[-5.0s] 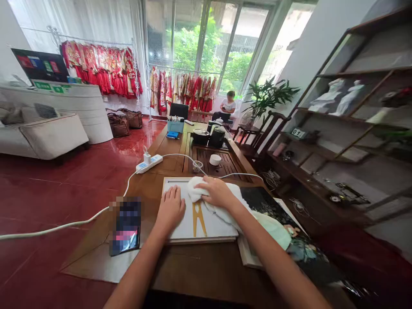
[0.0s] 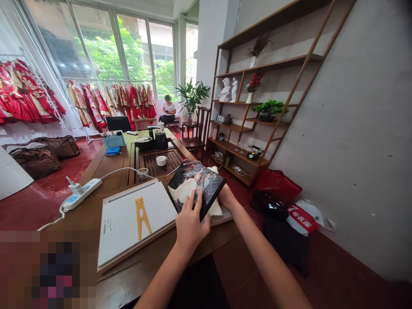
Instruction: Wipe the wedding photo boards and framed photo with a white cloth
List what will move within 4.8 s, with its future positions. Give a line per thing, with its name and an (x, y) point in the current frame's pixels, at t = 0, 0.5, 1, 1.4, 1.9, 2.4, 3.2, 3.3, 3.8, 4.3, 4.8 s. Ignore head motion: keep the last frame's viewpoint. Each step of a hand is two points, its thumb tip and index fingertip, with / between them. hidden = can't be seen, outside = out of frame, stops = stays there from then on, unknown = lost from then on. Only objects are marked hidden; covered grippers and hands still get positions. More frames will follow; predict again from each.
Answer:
white cloth: (215, 204) (207, 193) (207, 193) (207, 193) (207, 193) (207, 193) (207, 193) (207, 193) (207, 193) (207, 193) (202, 201)
dark wedding photo board with white back: (196, 187) (193, 187) (191, 186) (182, 184) (138, 197) (127, 212) (137, 210) stops
left hand: (203, 215)/(201, 190) (198, 217)/(197, 192) (194, 216)/(192, 190) (183, 210)/(180, 187) (120, 217)/(123, 211) (85, 239)/(91, 224) (98, 223)/(98, 232) (99, 223)/(98, 232) (99, 224)/(98, 232) (97, 225)/(94, 225) (98, 218)/(90, 213)
right hand: (217, 178)/(213, 178) (201, 160)/(193, 161) (194, 161)/(192, 166) (179, 150)/(178, 160) (132, 162)/(133, 166) (155, 177)/(155, 171) (162, 185)/(161, 183) (162, 186)/(162, 184) (162, 186)/(163, 186) (161, 187)/(165, 183) (186, 177)/(197, 168)

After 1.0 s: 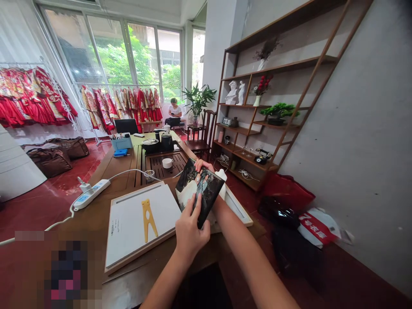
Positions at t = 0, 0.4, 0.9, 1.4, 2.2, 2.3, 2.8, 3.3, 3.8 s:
white cloth: (221, 176) (221, 176) (221, 176) (221, 176) (221, 176) (221, 176) (221, 176) (221, 176) (201, 207)
dark wedding photo board with white back: (199, 191) (190, 188) (146, 200) (135, 214) (143, 212) stops
left hand: (201, 221)/(200, 195) (191, 215)/(188, 191) (129, 219)/(131, 213) (95, 239)/(100, 225) (107, 224)/(106, 233) (107, 224)/(106, 233) (107, 225)/(106, 233) (105, 225)/(102, 226) (106, 219)/(99, 213)
right hand: (202, 165)/(199, 170) (187, 154)/(185, 163) (141, 165)/(141, 168) (161, 180)/(162, 174) (168, 188)/(168, 186) (168, 189)/(168, 187) (168, 189)/(169, 189) (168, 190)/(171, 186) (193, 181)/(204, 172)

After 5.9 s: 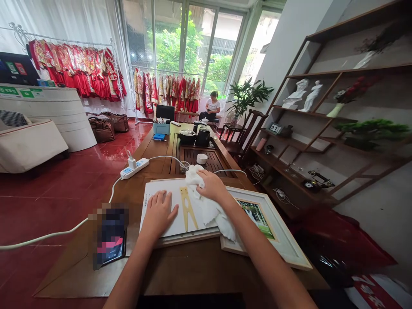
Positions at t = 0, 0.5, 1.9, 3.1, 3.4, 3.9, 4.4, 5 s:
white cloth: (209, 203) (219, 231) (214, 210) (212, 204) (213, 205) (217, 220) (210, 222) (197, 224)
left hand: (176, 206)/(172, 194) (175, 206)/(171, 194) (175, 206)/(172, 194) (175, 206)/(173, 194) (174, 205)/(173, 194) (168, 193)/(171, 189) (171, 189)/(173, 184) (171, 189)/(172, 184)
right hand: (199, 187)/(196, 173) (208, 230)/(205, 201) (205, 195)/(199, 177) (202, 192)/(198, 179) (202, 195)/(198, 182) (210, 214)/(202, 198) (203, 216)/(193, 200) (181, 224)/(171, 214)

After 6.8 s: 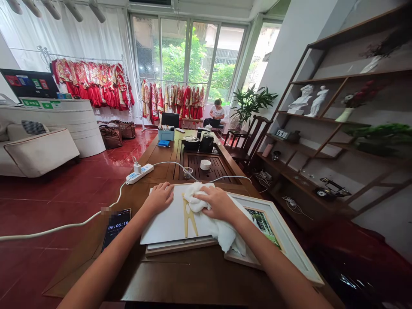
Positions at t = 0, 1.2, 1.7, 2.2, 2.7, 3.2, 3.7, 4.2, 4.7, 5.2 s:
white cloth: (212, 218) (217, 210) (221, 233) (223, 232) (226, 226) (206, 232) (220, 223) (218, 228) (218, 215) (224, 236)
left hand: (173, 195)/(176, 189) (173, 195)/(175, 189) (158, 195)/(163, 190) (123, 228)/(123, 218) (176, 219)/(178, 207) stops
right hand: (203, 208)/(195, 198) (208, 200)/(201, 191) (209, 222)/(199, 210) (211, 221)/(201, 208) (219, 211)/(211, 198) (195, 232)/(183, 217) (210, 205)/(205, 194) (206, 216)/(200, 204) (206, 199)/(202, 189) (212, 224)/(205, 212)

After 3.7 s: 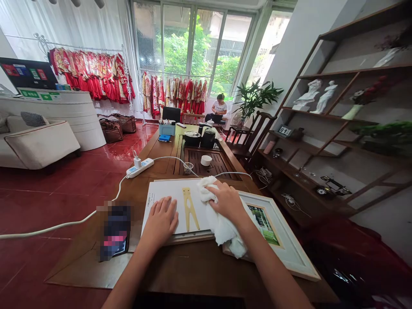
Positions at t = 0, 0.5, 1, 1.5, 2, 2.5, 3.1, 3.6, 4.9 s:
white cloth: (220, 218) (219, 223) (222, 212) (228, 232) (220, 210) (226, 242) (250, 224) (279, 240) (279, 240)
left hand: (176, 214)/(177, 202) (176, 214)/(177, 202) (177, 214)/(178, 202) (176, 214)/(177, 203) (176, 214)/(178, 203) (175, 214)/(176, 202) (175, 214)/(177, 202) (173, 211)/(175, 201) (157, 202)/(154, 201)
right hand: (211, 201)/(206, 190) (207, 211)/(200, 199) (207, 195)/(202, 185) (212, 220)/(205, 207) (207, 192)/(203, 182) (221, 231)/(211, 216) (243, 205)/(239, 193) (205, 224)/(201, 201) (178, 238)/(181, 204)

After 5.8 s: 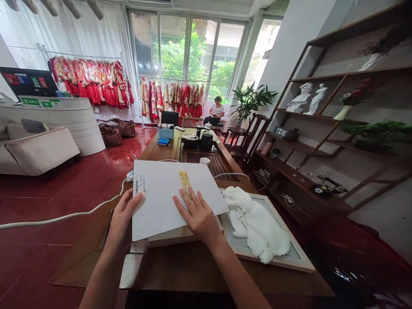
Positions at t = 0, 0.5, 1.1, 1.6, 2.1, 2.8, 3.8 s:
dark wedding photo board with white back: (177, 197) (228, 177) (188, 201) (182, 206) (183, 208) stops
left hand: (142, 193)/(143, 189) (162, 203)/(161, 194) (155, 201)/(154, 195) (150, 204)/(151, 200) (158, 204)/(158, 204) (159, 205)/(156, 203) (152, 206)/(145, 197)
right hand: (186, 211)/(173, 199) (224, 202)/(225, 194) (222, 205)/(218, 198) (222, 205)/(217, 202) (218, 206)/(219, 214) (218, 207)/(219, 215) (235, 206)/(239, 199)

